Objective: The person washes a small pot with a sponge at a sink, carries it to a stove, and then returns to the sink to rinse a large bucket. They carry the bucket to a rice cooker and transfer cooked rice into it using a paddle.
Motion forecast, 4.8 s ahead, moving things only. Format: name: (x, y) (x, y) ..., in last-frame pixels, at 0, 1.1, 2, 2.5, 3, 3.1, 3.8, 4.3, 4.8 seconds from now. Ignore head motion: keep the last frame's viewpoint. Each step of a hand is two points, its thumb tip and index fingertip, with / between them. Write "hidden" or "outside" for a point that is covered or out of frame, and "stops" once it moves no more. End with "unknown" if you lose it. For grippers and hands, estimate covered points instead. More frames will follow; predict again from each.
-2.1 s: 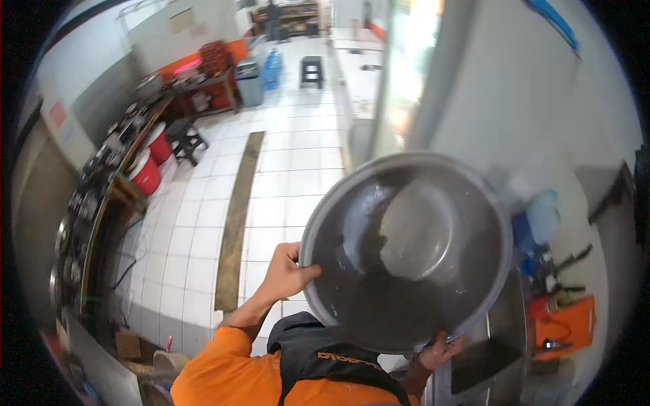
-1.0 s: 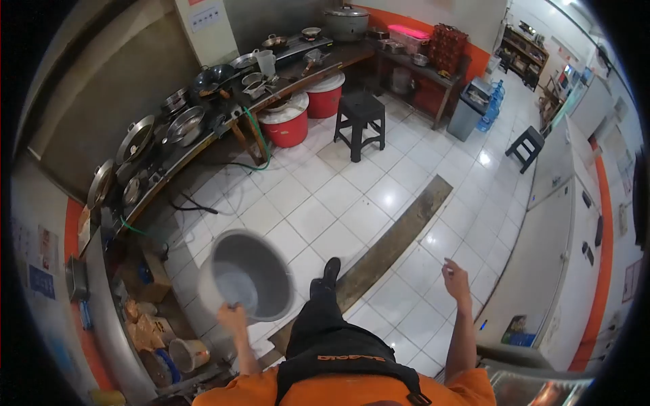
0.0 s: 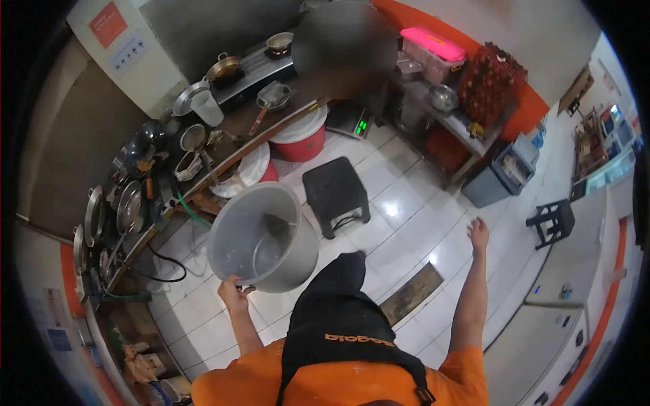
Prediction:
gray metal inner pot: (261, 238) (335, 57) stops
steel rice cooker lid: (338, 3) (338, 3) (339, 3) outside outside stops
white slotted rice paddle: hidden (385, 35) (385, 35) (385, 35) (385, 35) (385, 35) (385, 35) (385, 35) (394, 3)
left hand: (236, 277)/(236, 279) (332, 65)/(331, 66) (322, 101)/(326, 107) (340, 77)/(344, 83) (354, 77)/(358, 84) (357, 77)/(360, 84) (364, 79)/(368, 86) (337, 50)/(335, 60) (332, 50)/(331, 61)
right hand: (474, 225)/(475, 220) (440, 87)/(439, 89) outside outside outside (374, 1)/(368, 1) (377, 3)/(375, 4) (386, 38)/(389, 40) (403, 4)/(405, 7)

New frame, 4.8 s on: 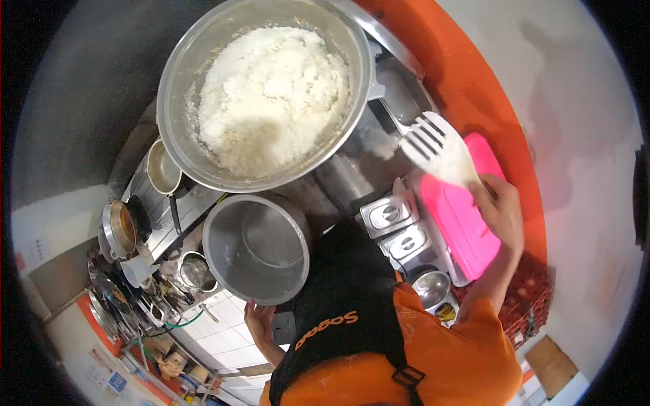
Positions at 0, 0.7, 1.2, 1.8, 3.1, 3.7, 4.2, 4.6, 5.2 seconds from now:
gray metal inner pot: (257, 249) (253, 241) (252, 239) (253, 236) (253, 237) (257, 236) stops
white slotted rice paddle: (450, 159) (486, 331) (445, 182) (256, 60) (204, 243) (261, 70) (262, 81) (258, 76) (244, 80)
left hand: (250, 301)/(254, 295) (245, 289)/(245, 284) (235, 281)/(228, 279) (215, 264)/(203, 262) (209, 264)/(209, 259) (215, 263)/(213, 261) (211, 262)/(211, 260) (215, 260)/(212, 259) (213, 257)/(213, 254)
right hand: (473, 189)/(475, 187) (498, 308)/(499, 286) (475, 213)/(477, 221) (263, 55)/(275, 44) (230, 238)/(230, 229) (259, 82)/(283, 62) (244, 104)/(270, 79) (247, 111)/(270, 82) (238, 123)/(259, 88)

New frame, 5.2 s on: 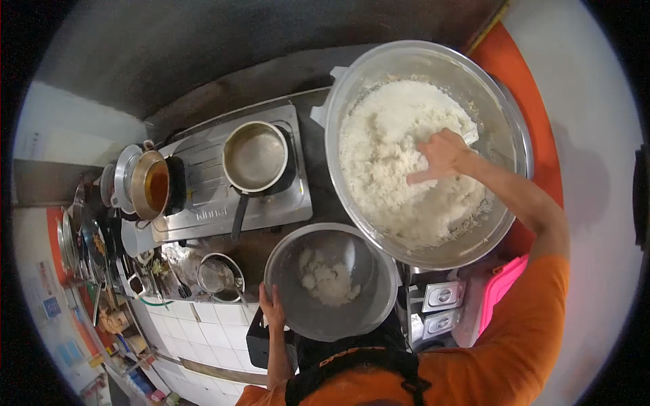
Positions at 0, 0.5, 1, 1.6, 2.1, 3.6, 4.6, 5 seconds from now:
white slotted rice paddle: (442, 147) (441, 185) (340, 292) (474, 172) (439, 123) (379, 297) (420, 161) (426, 174)
left hand: (274, 286)/(271, 279) (269, 292)/(264, 285) (268, 293)/(265, 285) (268, 290)/(257, 287) stops
right hand: (412, 182)/(433, 155) (427, 194)/(446, 183) (361, 307)/(359, 293) (484, 179)/(485, 161) (427, 151)/(442, 122) (399, 309)/(401, 286) (408, 175)/(437, 172) (421, 189)/(430, 165)

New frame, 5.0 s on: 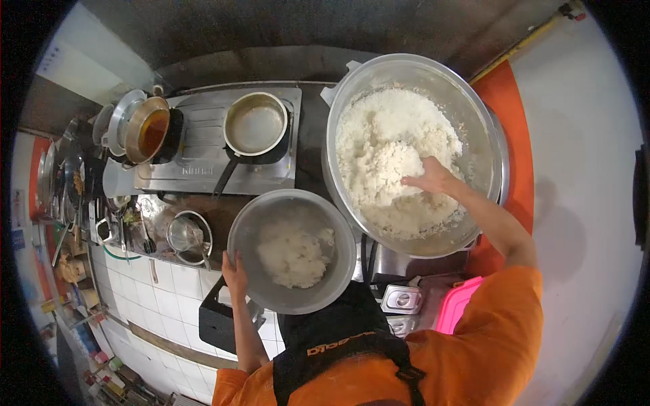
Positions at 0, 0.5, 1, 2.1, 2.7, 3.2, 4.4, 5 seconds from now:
white slotted rice paddle: (408, 171) (312, 269) (461, 196) (424, 147) (399, 166) (416, 187) (425, 123) (392, 120)
right hand: (402, 182)/(413, 165) (333, 289)/(341, 269) (474, 207)/(473, 190) (422, 158)/(438, 146) (390, 186)/(402, 171) (404, 205)/(407, 188) (425, 135)/(433, 127) (403, 128)/(405, 117)

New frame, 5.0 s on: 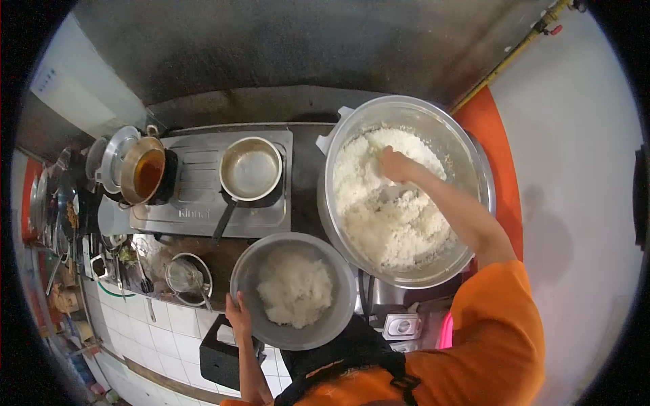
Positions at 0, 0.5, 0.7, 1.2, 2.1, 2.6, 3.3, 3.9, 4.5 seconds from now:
white slotted rice paddle: (382, 160) (406, 136) (404, 137) (438, 191) (414, 210) (398, 216) (339, 267) (293, 301) (397, 285)
right hand: (393, 168)/(394, 156) (414, 136)/(412, 129) (409, 140)/(410, 136) (453, 184)/(457, 180) (412, 209)/(424, 209) (395, 217)/(403, 225) (417, 269)/(418, 268) (308, 311)/(306, 301) (416, 295)/(409, 291)

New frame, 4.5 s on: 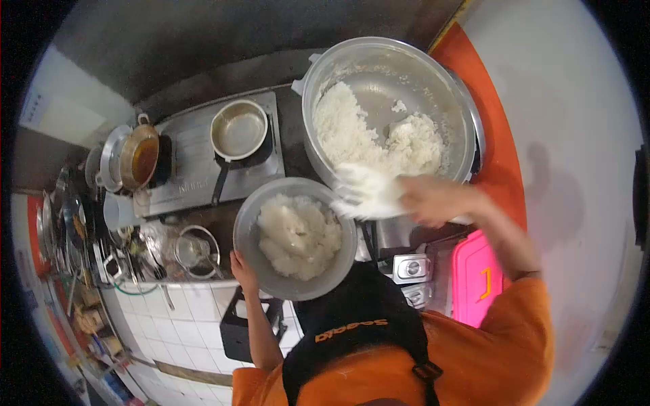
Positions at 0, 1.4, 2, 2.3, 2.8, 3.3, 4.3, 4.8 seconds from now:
white slotted rice paddle: (384, 196) (365, 120) (359, 103) (390, 109) (324, 245) (440, 169) (414, 105) (358, 116)
right hand: (404, 202)/(398, 203) (361, 114)/(384, 133) (356, 104)/(367, 102) (380, 124)/(388, 114) (336, 254)/(342, 239) (450, 179)/(444, 182) (415, 107)/(416, 106) (345, 126)/(372, 126)

